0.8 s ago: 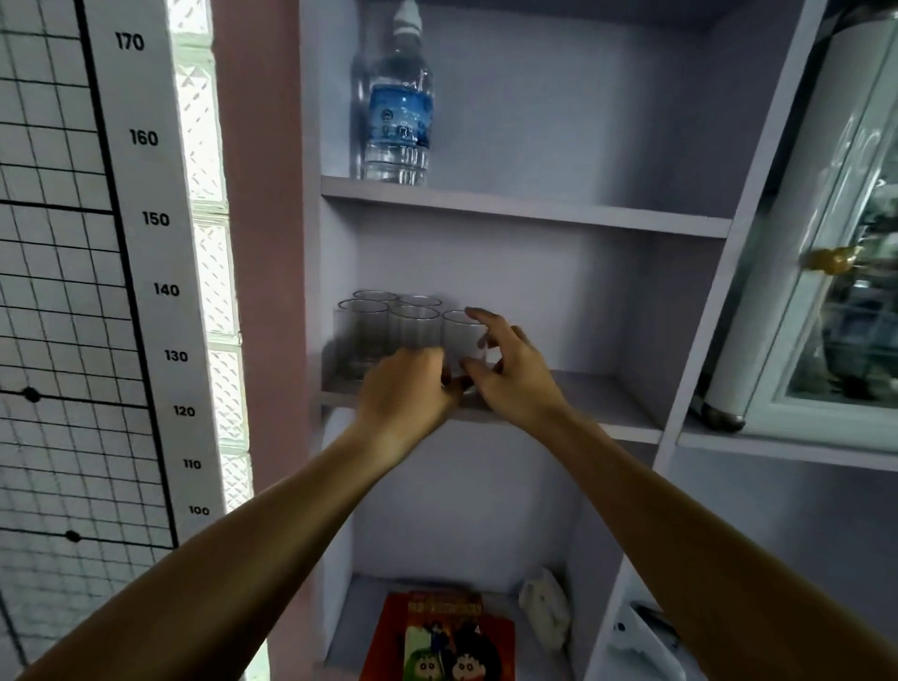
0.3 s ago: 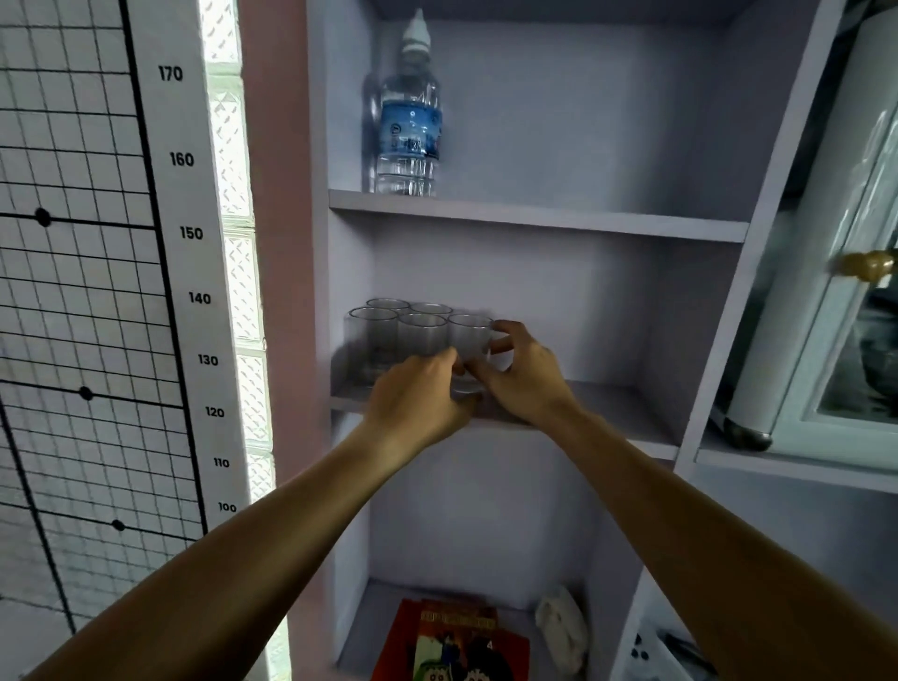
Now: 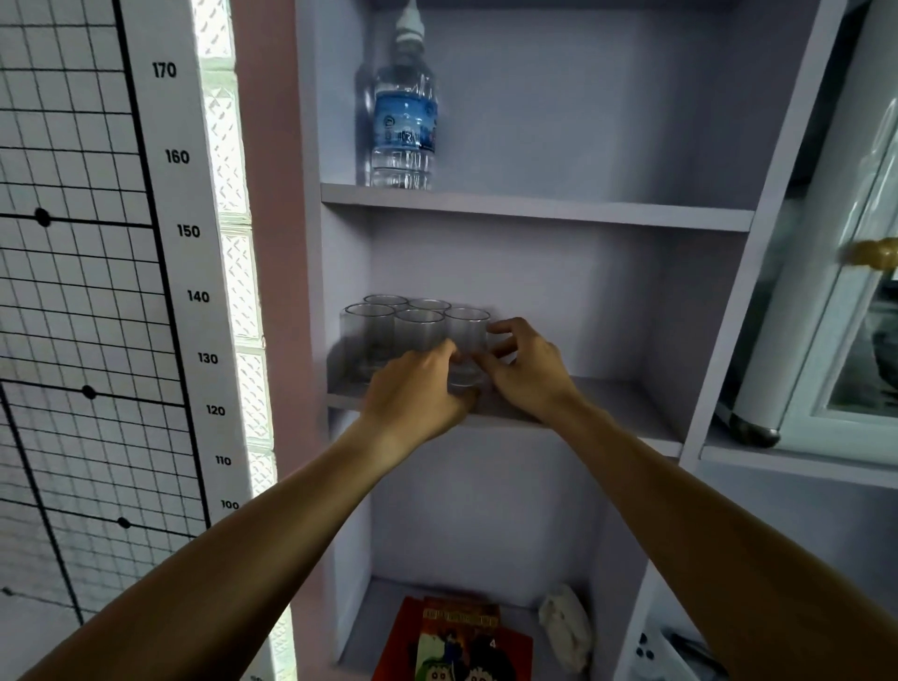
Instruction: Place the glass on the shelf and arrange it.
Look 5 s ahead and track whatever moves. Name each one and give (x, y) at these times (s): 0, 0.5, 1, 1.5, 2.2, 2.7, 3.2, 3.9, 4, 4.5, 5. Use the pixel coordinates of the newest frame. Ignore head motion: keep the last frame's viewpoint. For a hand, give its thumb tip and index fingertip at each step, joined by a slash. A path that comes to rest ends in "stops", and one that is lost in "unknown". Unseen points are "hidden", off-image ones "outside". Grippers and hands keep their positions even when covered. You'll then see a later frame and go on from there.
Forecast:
clear drinking glass: (418, 341) (418, 341) (418, 341) (424, 351) (521, 346) (517, 342) stops
clear drinking glass: (369, 341) (369, 341) (369, 341) (369, 341) (369, 341) (369, 341) (371, 339) (453, 343) (499, 348) (566, 362) (566, 351)
left hand: (482, 380)/(458, 352) (475, 381)/(457, 365) (446, 375)/(428, 380) (434, 368)/(411, 365) (518, 369)/(504, 361) (503, 366)/(494, 354) (381, 359)/(364, 370) (483, 369)/(447, 354) (515, 375)/(478, 357) (573, 384)/(547, 369) (561, 369)/(551, 347)
right hand: (475, 347)/(489, 326) (488, 344)/(496, 326) (475, 349)/(477, 321) (438, 331)/(445, 333) (536, 347)/(546, 318) (536, 345)/(534, 326) (389, 333)/(377, 307) (487, 332)/(486, 337) (522, 335)/(522, 340) (591, 349)/(585, 345) (587, 336)/(582, 325)

